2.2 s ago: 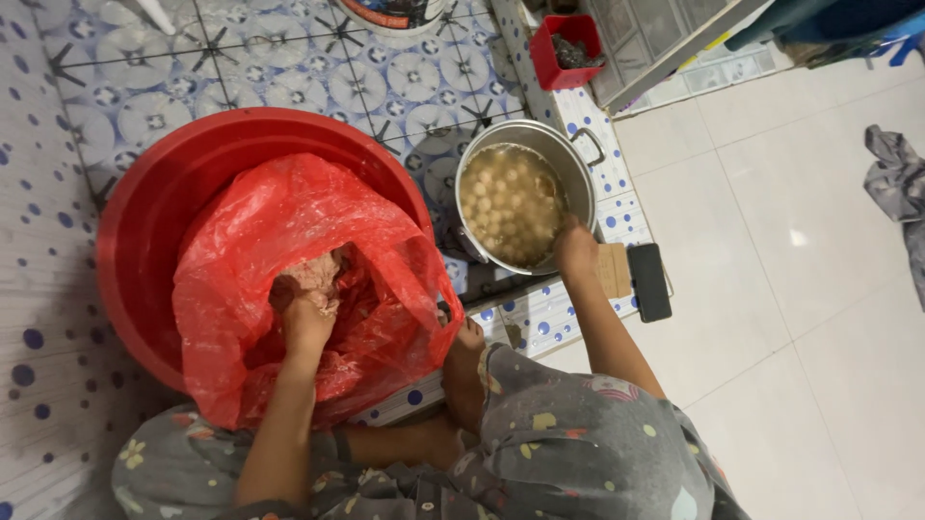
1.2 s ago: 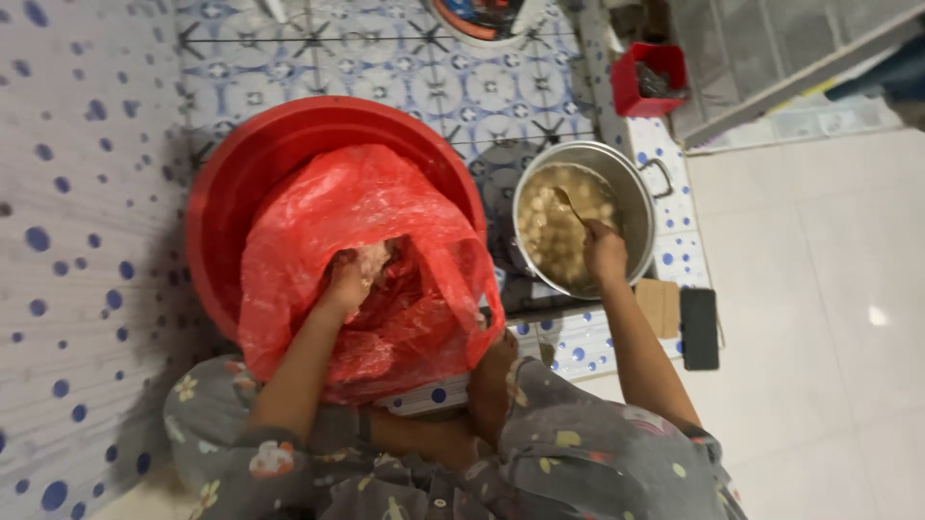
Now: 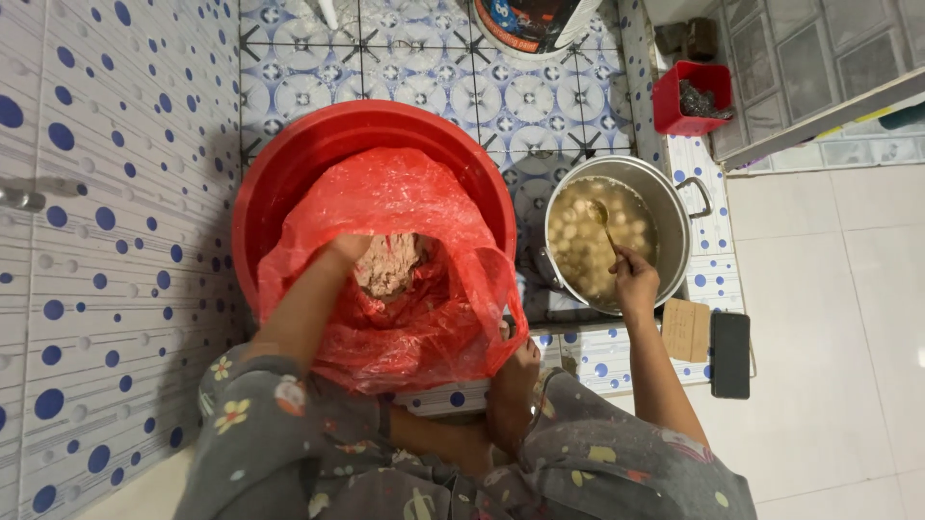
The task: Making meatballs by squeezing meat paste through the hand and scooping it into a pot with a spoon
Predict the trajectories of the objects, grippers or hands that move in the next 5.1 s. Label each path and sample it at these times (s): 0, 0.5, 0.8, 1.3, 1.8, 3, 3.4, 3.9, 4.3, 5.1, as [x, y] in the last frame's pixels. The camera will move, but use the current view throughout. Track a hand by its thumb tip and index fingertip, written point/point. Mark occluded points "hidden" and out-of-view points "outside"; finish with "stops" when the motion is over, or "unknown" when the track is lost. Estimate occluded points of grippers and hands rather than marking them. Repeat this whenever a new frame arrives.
gold spoon: [608, 231] [619, 235] [619, 239] [611, 237] [606, 233] [599, 239] [592, 224] [447, 262] [408, 198] [407, 217]
lump of pale meat paste: [384, 263] [379, 265] [382, 272] [378, 278] [372, 279] [384, 279] [386, 298] [398, 299] [404, 296] [376, 269]
left hand: [373, 232]/[374, 235] [376, 250]/[374, 248] [368, 268]/[364, 266] [345, 314]/[340, 311] [427, 282]/[421, 278] [379, 305]/[370, 295] [389, 314]/[397, 298] [418, 287]/[416, 291] [420, 289]/[419, 274] [391, 263]/[378, 247]
right hand: [623, 253]/[616, 246] [633, 261]/[628, 251] [634, 265]/[629, 255] [626, 263]/[622, 254] [623, 259]/[619, 250] [613, 262]/[608, 253] [609, 251]/[604, 240] [495, 273]/[480, 273] [436, 205]/[430, 205] [448, 229]/[432, 230]

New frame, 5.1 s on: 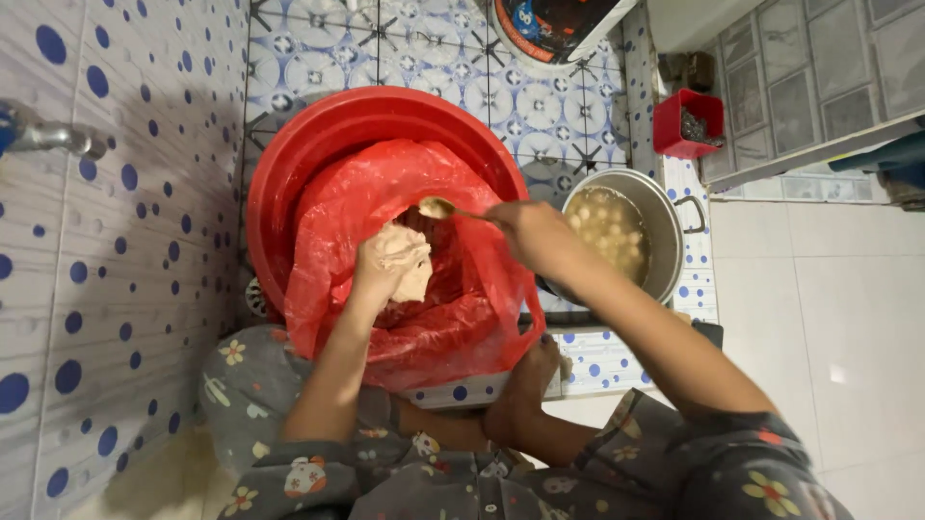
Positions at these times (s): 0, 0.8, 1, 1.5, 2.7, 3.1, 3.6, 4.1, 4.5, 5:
gold spoon: [460, 212] [506, 241] [480, 213] [475, 231] [631, 236] [608, 249] [623, 241] [610, 252] [596, 219] [551, 222]
lump of pale meat paste: [405, 263] [431, 265] [421, 254] [431, 255] [381, 262] [431, 274] [417, 274] [421, 272] [439, 281] [438, 268]
left hand: [422, 257]/[409, 240] [456, 254]/[443, 259] [446, 231]/[440, 246] [458, 249]/[449, 247] [393, 267]/[380, 258] [449, 283]/[439, 283] [430, 259]/[424, 249] [413, 245]/[420, 254] [470, 261]/[448, 267] [462, 269]/[449, 264]
right hand: [501, 228]/[482, 227] [551, 270]/[537, 254] [524, 248]/[510, 231] [527, 275]/[505, 254] [637, 263]/[636, 247] [614, 269]/[611, 262] [622, 265]/[621, 257] [620, 286]/[617, 260] [610, 254]/[605, 237] [575, 264]/[564, 244]

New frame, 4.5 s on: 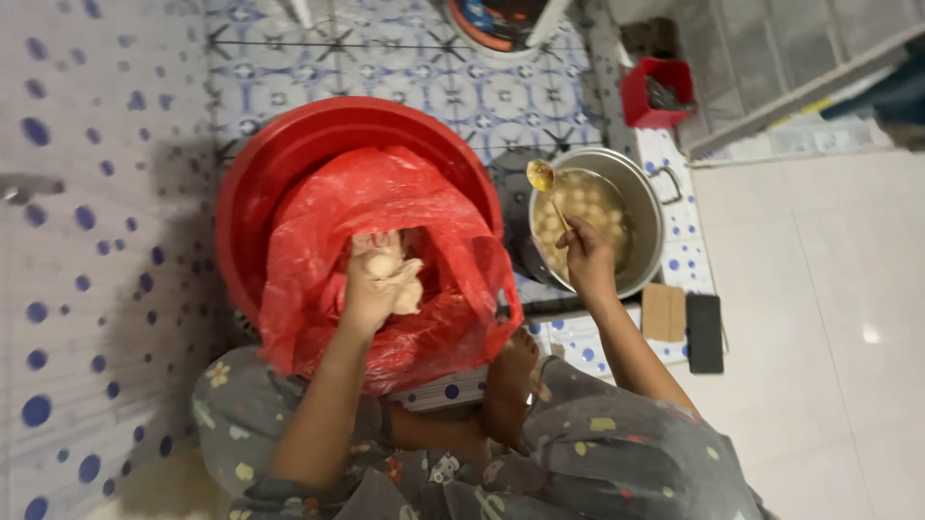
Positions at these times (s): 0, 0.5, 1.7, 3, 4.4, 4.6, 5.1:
gold spoon: [554, 201] [497, 209] [429, 259] [450, 282] [470, 280] stops
lump of pale meat paste: [393, 282] [387, 268] [396, 262] [392, 251] [394, 277] stops
left hand: [422, 259]/[400, 266] [411, 267]/[398, 264] [420, 261]/[416, 260] [410, 237]/[405, 240] [422, 262]/[408, 262] [416, 262]/[405, 271] [411, 258]/[396, 268]
right hand: [572, 235]/[565, 218] [525, 248]/[512, 230] [470, 285]/[453, 272] [493, 300]/[478, 291] [504, 303]/[492, 293] stops

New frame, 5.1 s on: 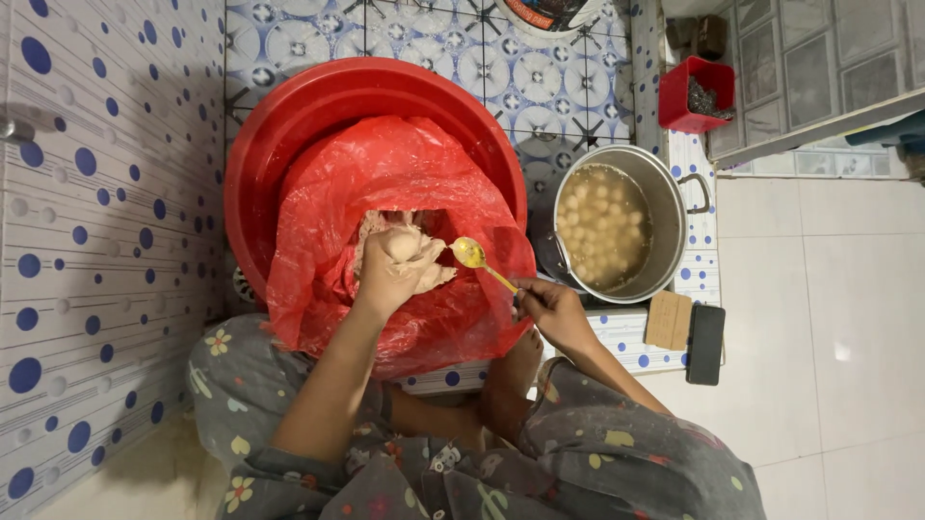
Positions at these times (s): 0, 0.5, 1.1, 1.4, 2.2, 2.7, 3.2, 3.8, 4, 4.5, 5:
gold spoon: [487, 269] [495, 228] [459, 246] [525, 231] [596, 197] [492, 233] [496, 241] [497, 241] [496, 242] [499, 229] [459, 226]
pale meatball: hidden hidden [432, 233] [507, 205] hidden hidden hidden hidden hidden hidden hidden
left hand: [434, 242]/[418, 251] [451, 247]/[438, 221] [442, 248]/[430, 237] [442, 242]/[427, 241] [443, 255]/[426, 264] [429, 246]/[409, 239] [415, 221]/[422, 228] [423, 242]/[425, 238] [438, 242]/[434, 235] [415, 222]/[421, 244] [460, 241]/[445, 237]
right hand: [517, 296]/[506, 285] [528, 264]/[514, 246] [498, 278]/[482, 265] [554, 264]/[543, 255] [603, 234]/[603, 223] [522, 273]/[516, 255] [522, 278]/[515, 260] [520, 277]/[513, 260] [520, 277]/[514, 259] [527, 267]/[520, 246] [514, 275]/[493, 254]

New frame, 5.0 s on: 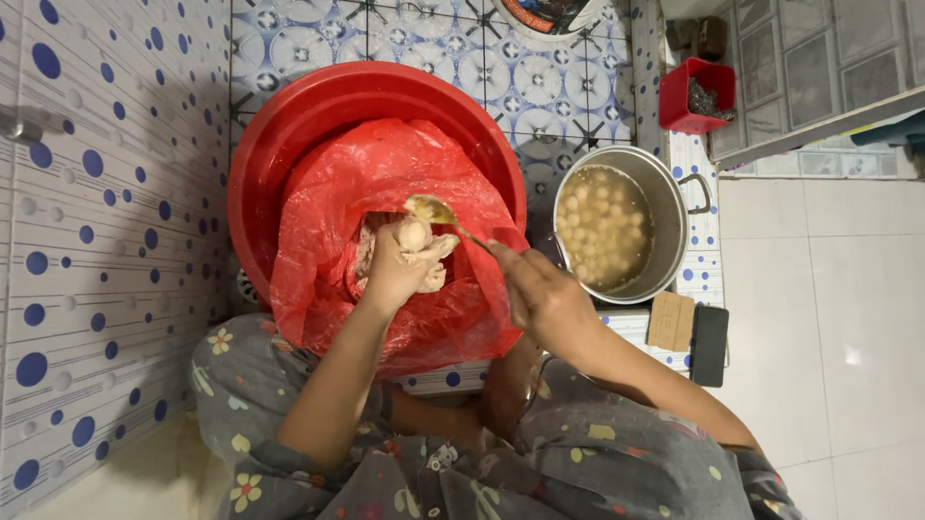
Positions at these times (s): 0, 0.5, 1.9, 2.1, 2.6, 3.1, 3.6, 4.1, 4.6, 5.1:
gold spoon: [455, 227] [480, 254] [476, 287] [481, 287] [481, 279] [482, 279] [486, 265] [455, 231] [454, 255] [612, 259]
lump of pale meat paste: [423, 259] [416, 248] [406, 242] [398, 248] [412, 253] [405, 254] [410, 254] [420, 258] [408, 259] [408, 251]
pale meatball: [412, 234] [460, 235] hidden hidden hidden hidden hidden hidden hidden hidden
pale meatball: hidden hidden hidden hidden hidden hidden hidden [412, 240] [429, 244] [598, 243]
left hand: [458, 242]/[443, 238] [439, 247]/[434, 237] [440, 232]/[431, 231] [425, 237]/[409, 237] [442, 244]/[433, 234] [421, 235]/[421, 242] [434, 249]/[421, 254] [443, 247]/[432, 239] [431, 251]/[424, 251] [429, 247]/[416, 258]
right hand: [509, 275]/[488, 254] [523, 280]/[512, 267] [515, 304]/[504, 298] [517, 304]/[506, 298] [518, 301]/[507, 293] [518, 301]/[507, 292] [518, 293]/[507, 285] [507, 275]/[489, 258] [497, 278]/[485, 269] [623, 287]/[621, 274]

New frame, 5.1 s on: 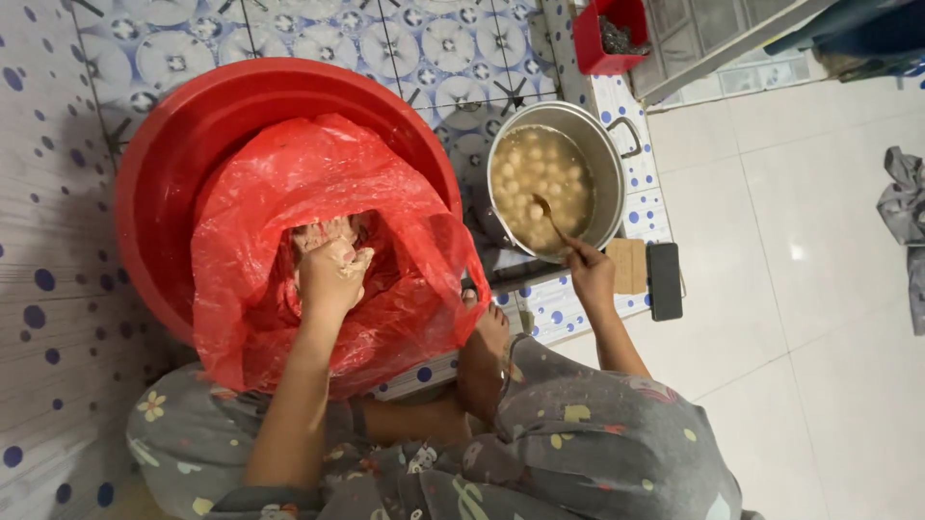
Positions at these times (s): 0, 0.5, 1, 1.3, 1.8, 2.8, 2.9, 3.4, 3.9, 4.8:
gold spoon: [554, 224] [469, 241] [410, 282] [420, 288] [421, 280] [422, 280] [423, 270] [391, 237] [395, 259] [548, 176]
lump of pale meat paste: [340, 263] [358, 268] [353, 268] [322, 265] [341, 265] [344, 267] [346, 264] [353, 266] [348, 268] [353, 261]
pale meatball: hidden hidden hidden hidden hidden hidden hidden [343, 256] [365, 253] hidden
left hand: [362, 253]/[350, 269] [376, 237]/[353, 256] [383, 253]/[375, 249] [347, 251]/[334, 253] [372, 249]/[363, 247] [362, 250]/[358, 237] [358, 249]/[358, 240] [382, 259]/[365, 232] [379, 262]/[370, 258] [377, 253]/[365, 266]
right hand: [569, 249]/[565, 237] [499, 264]/[494, 262] [451, 292]/[440, 289] [457, 297]/[450, 295] [459, 292]/[450, 290] [458, 298]/[448, 291] [461, 292]/[452, 285] [445, 269]/[427, 253] [440, 276]/[429, 274] [559, 211]/[553, 210]

